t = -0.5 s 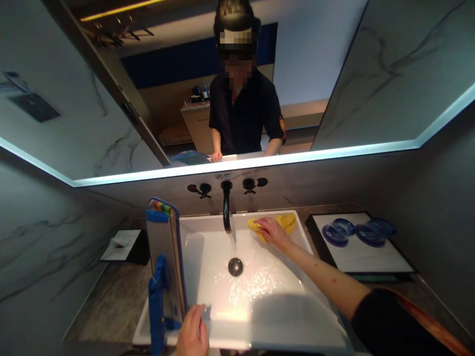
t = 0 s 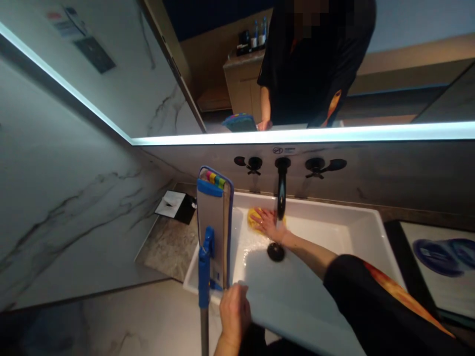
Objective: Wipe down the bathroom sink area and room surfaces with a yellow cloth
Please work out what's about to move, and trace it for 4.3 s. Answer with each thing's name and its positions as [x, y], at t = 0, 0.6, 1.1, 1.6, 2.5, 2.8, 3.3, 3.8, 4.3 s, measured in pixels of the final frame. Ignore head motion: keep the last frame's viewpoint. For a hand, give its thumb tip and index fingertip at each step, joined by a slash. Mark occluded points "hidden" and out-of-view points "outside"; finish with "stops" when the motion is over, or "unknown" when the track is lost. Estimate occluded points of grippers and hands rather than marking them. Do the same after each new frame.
yellow cloth: [260, 220] [270, 221] [267, 222] [263, 223] [309, 208] [287, 212] [257, 216] [255, 217] [246, 247]
left hand: [237, 297]/[247, 291] [239, 297]/[248, 297] [238, 297]/[246, 298] [237, 297]/[246, 300] [241, 298]/[248, 298] [242, 302]/[248, 300] [241, 300]/[248, 300] [242, 299]/[248, 304] [240, 297]/[246, 305]
right hand: [259, 225]/[256, 222] [269, 231]/[262, 228] [265, 239]/[257, 227] [252, 232]/[248, 221] [298, 209]/[313, 204] unknown

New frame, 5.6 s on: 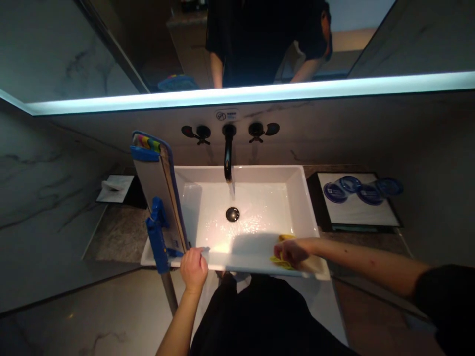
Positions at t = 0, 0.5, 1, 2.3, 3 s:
yellow cloth: [285, 252] [217, 238] hidden [278, 191] [286, 244]
right hand: [292, 263]/[288, 265] [215, 251]/[206, 246] unknown

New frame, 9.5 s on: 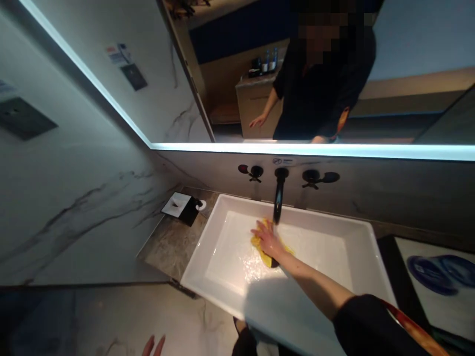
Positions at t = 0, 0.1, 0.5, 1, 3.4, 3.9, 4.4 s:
yellow cloth: [265, 245] [262, 241] [273, 238] [298, 241] [265, 233] [265, 237] [269, 238]
right hand: [262, 238]/[253, 230] [259, 243]/[252, 234] [286, 230]/[286, 233] [292, 241]/[291, 229] [277, 227]/[287, 224] [247, 226]/[250, 225] [277, 222]/[275, 226]

